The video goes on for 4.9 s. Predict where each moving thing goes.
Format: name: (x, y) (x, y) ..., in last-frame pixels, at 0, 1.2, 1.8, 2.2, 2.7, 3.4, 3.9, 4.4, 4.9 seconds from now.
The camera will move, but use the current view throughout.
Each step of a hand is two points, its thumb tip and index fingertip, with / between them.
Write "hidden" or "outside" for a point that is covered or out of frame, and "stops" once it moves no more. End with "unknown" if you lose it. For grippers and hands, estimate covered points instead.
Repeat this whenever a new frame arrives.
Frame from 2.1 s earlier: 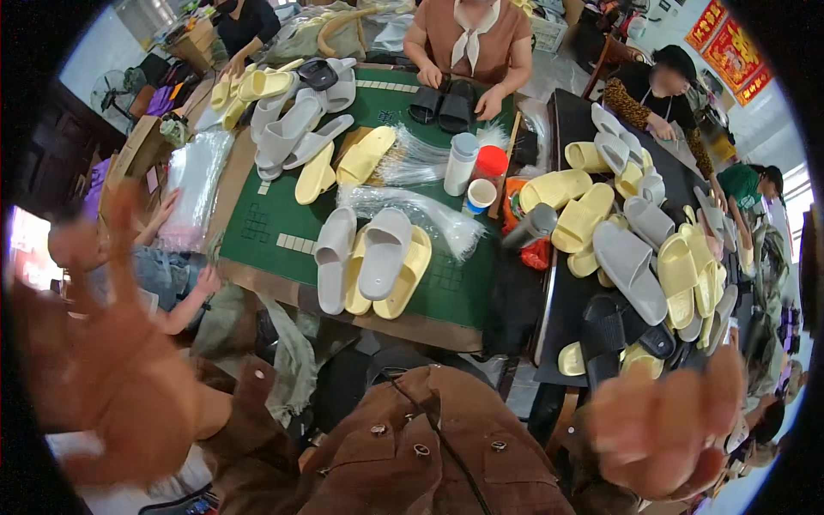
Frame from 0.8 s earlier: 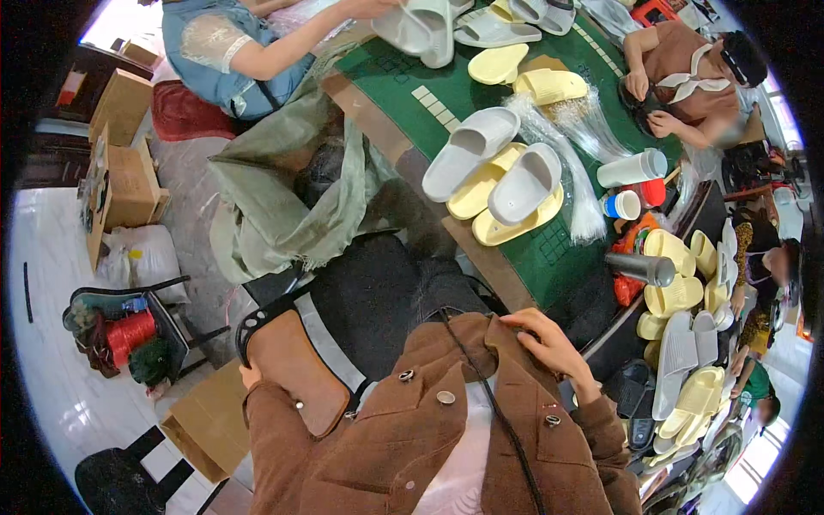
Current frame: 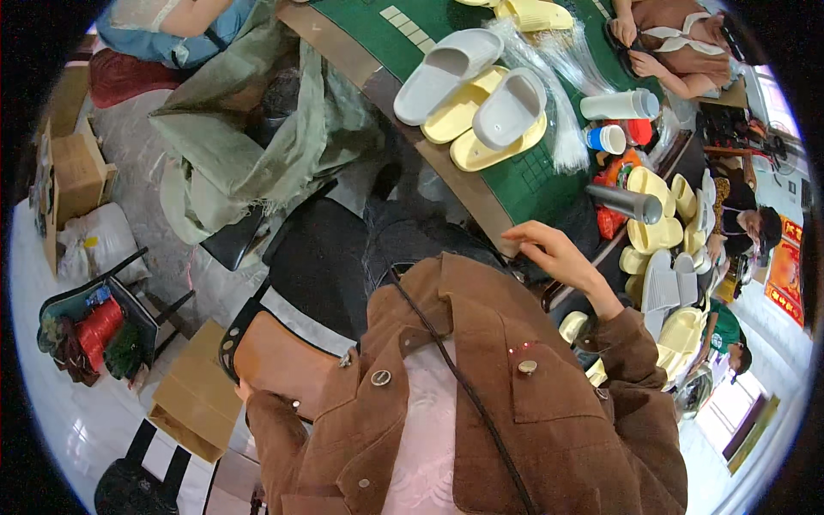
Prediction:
gray slipper: (447, 75) (447, 75) (447, 75) (447, 75) (469, 59) (490, 56) (507, 82) (517, 70) (447, 27)
gray slipper: (510, 108) (510, 108) (510, 108) (510, 108) (518, 107) (524, 118) (535, 129) (538, 122) (463, 73)
left hand: (244, 383)/(238, 394) (395, 188)/(408, 180) (411, 188)/(425, 184) (423, 169)/(427, 163) (451, 100)/(441, 91) (470, 86)/(461, 89) (484, 129)/(473, 119) (459, 115)/(455, 109) (393, 68)/(394, 62)
right hand: (524, 248)/(508, 237) (559, 352)/(546, 342) (487, 295)/(497, 284) (512, 262)/(508, 239) (508, 138)/(503, 145) (478, 172)/(489, 173) (473, 176)/(485, 177) (544, 163)/(544, 160) (557, 182)/(551, 177)

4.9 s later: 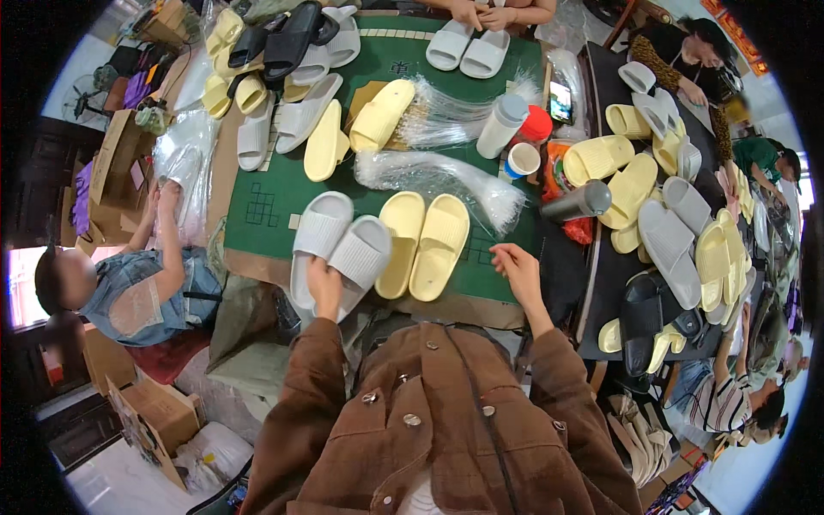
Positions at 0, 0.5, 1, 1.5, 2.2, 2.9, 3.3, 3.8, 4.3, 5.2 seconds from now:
gray slipper: (319, 242) (260, 234) (175, 184) (175, 184) (175, 184) (175, 184) (175, 184) (175, 184) hidden hidden
gray slipper: (359, 260) (295, 226) (193, 184) (193, 184) (193, 184) (193, 184) (193, 184) (193, 184) hidden hidden
yellow slipper: (399, 242) (399, 242) (399, 242) (399, 242) (399, 242) (399, 242) (399, 242) (397, 240) (394, 232) (244, 223)
yellow slipper: (439, 246) (439, 246) (439, 246) (439, 246) (439, 246) (439, 246) (439, 246) (438, 245) (439, 244) (276, 236)
black slipper: (640, 322) (640, 322) (640, 322) (640, 322) (640, 322) (640, 322) (640, 322) (640, 322) (640, 322) (654, 312)
thin clear plastic tie: (487, 245) (518, 282) (477, 306) (508, 284) (428, 289) hidden hidden hidden hidden hidden
left hand: (329, 265)/(327, 259) (288, 233)/(273, 232) (438, 262)/(453, 264) (400, 262)/(410, 258) (418, 265)/(413, 263) (401, 256)/(402, 249) (397, 277)/(403, 264) (392, 286)/(400, 271) (419, 255)/(404, 245) (260, 237)/(254, 231)
right hand: (503, 252)/(496, 251) (551, 308)/(546, 298) (503, 331)/(498, 325) (503, 296)/(496, 287) (444, 300)/(439, 297) (500, 324)/(494, 326) (518, 275)/(512, 272) (451, 266)/(441, 263) (575, 316)/(577, 308) (673, 314)/(677, 306)

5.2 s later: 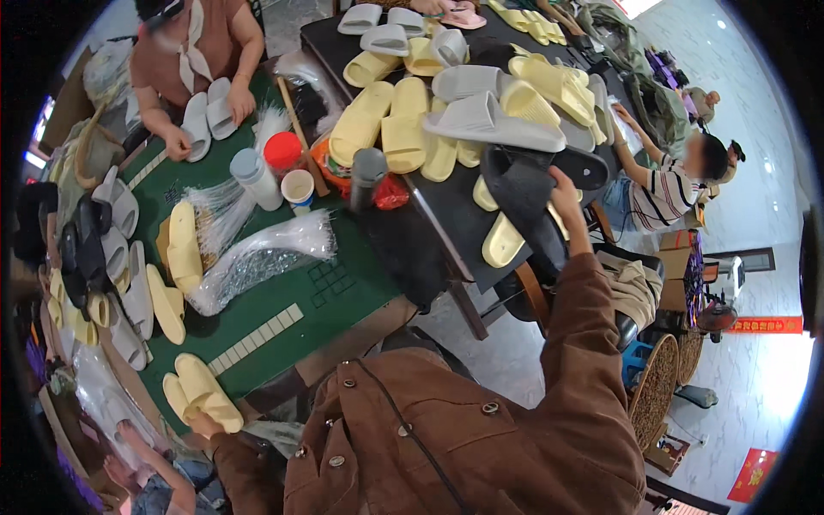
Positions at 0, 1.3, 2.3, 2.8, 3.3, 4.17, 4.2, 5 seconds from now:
black slipper: (525, 200) (281, 346) (284, 330) (279, 326) (257, 354) (217, 383) stops
black slipper: (579, 169) (579, 169) (328, 307) (317, 308) (291, 337) (240, 367) stops
gray slipper: (492, 124) (492, 124) (492, 124) (492, 124) (456, 176) (570, 126) (568, 132) (282, 341)
gray slipper: (470, 84) (470, 84) (470, 84) (470, 84) (470, 84) (496, 131) (492, 142) (321, 296)
left hand: (199, 400)/(193, 400) (288, 363)/(256, 358) (280, 350)/(255, 336) (314, 326)/(293, 330) (275, 347)/(266, 352) (276, 353)/(267, 342) (285, 350)/(277, 337) (291, 354)/(263, 348)
right hand: (543, 187)/(542, 176) (335, 270)/(335, 258) (347, 306)/(349, 296) (490, 190)/(507, 176) (474, 174)/(483, 165) (599, 135)/(594, 117) (594, 142)/(589, 123) (351, 288)/(348, 281)

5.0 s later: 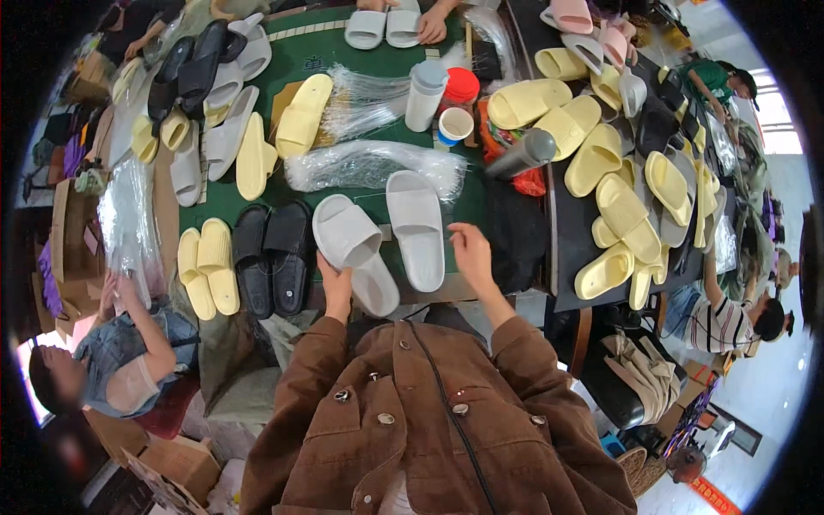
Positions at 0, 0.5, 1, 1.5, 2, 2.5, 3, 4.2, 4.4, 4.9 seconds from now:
gray slipper: (354, 251) (363, 245) (371, 241) (371, 236) (370, 237) (371, 241) (350, 249) (258, 258) stops
gray slipper: (417, 229) (415, 249) (418, 244) (417, 245) (417, 244) (421, 242) (402, 241) (298, 248) stops
yellow slipper: (628, 216) (628, 216) (628, 216) (628, 216) (625, 213) (640, 210) (462, 260) (377, 252) (377, 252) (379, 245)
yellow slipper: (668, 187) (668, 187) (668, 187) (668, 187) (666, 189) (661, 187) (474, 213) (427, 248) stops
left hand: (348, 268)/(321, 247) (345, 267)/(330, 233) (362, 272)/(358, 251) (398, 275)/(398, 246) (394, 274)/(394, 248) (399, 269)/(401, 248) (390, 272)/(383, 254) (296, 270)/(283, 249) (347, 273)/(331, 248) (389, 267)/(379, 240)
right hand: (452, 237)/(451, 229) (435, 255)/(442, 256) (536, 255)/(538, 234) (670, 230)/(691, 218) (641, 227)/(646, 202) (653, 218)/(668, 204) (485, 250)/(499, 224) (445, 253)/(450, 233) (468, 227)/(459, 219) (450, 215)/(441, 212)

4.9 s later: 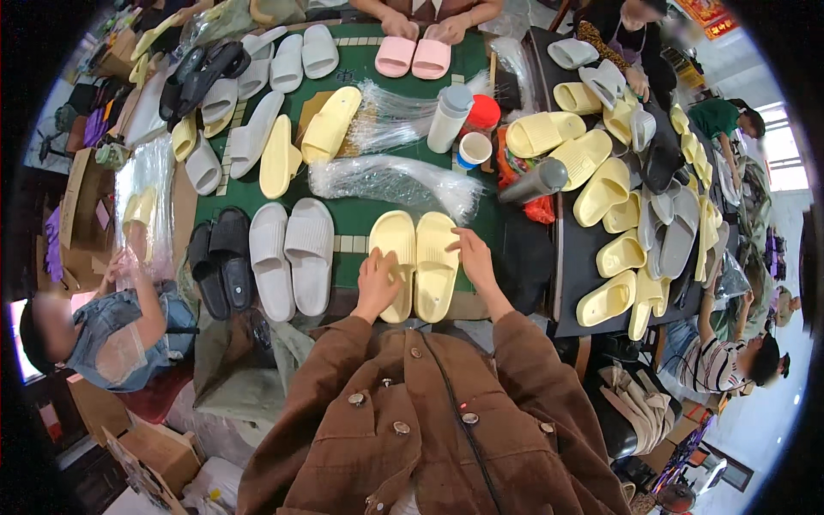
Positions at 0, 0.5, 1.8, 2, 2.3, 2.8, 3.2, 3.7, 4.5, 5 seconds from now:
thin clear plastic tie: hidden (479, 254) (418, 296) (419, 286) (421, 277) (419, 278) (424, 279) (415, 276) (424, 280) (428, 269)
left hand: (398, 280)/(392, 253) (442, 286)/(452, 278) (396, 305)/(401, 304) (403, 295)/(402, 294) (428, 292)/(421, 291) (423, 282)/(429, 287) (428, 280)/(432, 288) (410, 279)/(413, 282) (419, 275)/(419, 274) (408, 277)/(407, 281)
right hand: (462, 235)/(453, 232) (529, 199)/(500, 186) (439, 284)/(439, 282) (437, 281)/(434, 275) (430, 276)/(431, 260) (433, 266)/(416, 270) (438, 268)/(424, 269) (431, 278)/(423, 271) (428, 291)/(431, 277) (446, 270)/(445, 266)

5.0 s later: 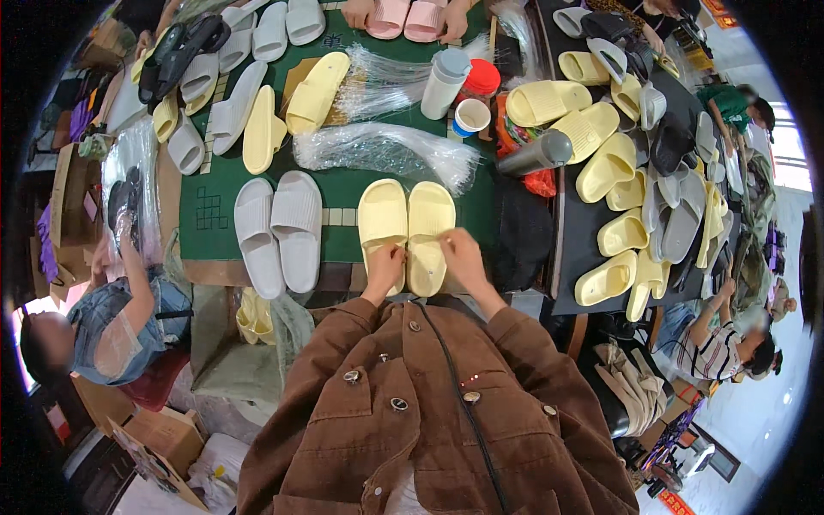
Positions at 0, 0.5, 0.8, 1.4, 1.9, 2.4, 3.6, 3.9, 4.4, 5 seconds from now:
yellow slipper: (384, 230) (384, 228) (384, 227) (384, 231) (385, 230) (388, 227) (242, 229) (245, 223) (245, 229) (253, 231)
yellow slipper: (430, 236) (430, 236) (430, 236) (430, 236) (430, 236) (445, 243) (287, 229) (292, 226) (287, 225) (294, 229)
yellow slipper: (605, 278) (605, 278) (605, 278) (605, 278) (605, 278) (605, 278) (566, 311) (579, 313) (590, 298) (410, 187)
yellow slipper: (623, 233) (623, 233) (623, 233) (623, 233) (623, 233) (623, 233) (600, 244) (599, 253) (600, 274) (486, 168)
left hand: (402, 249)/(400, 253) (398, 250)/(395, 247) (399, 254)/(399, 241) (404, 261)/(400, 257) (404, 264)/(400, 250) (393, 268)/(396, 242) (265, 252)/(259, 229) (275, 247)/(264, 224) (286, 256)/(268, 231) (320, 259)/(302, 238)
right hand: (441, 243)/(440, 238) (413, 194)/(408, 185) (410, 205)/(406, 201) (404, 205)/(408, 207) (427, 172)/(425, 173) (650, 272)/(646, 268) (577, 280)/(574, 283) (597, 281)/(604, 290) (610, 292)/(629, 288) (435, 205)/(463, 161)

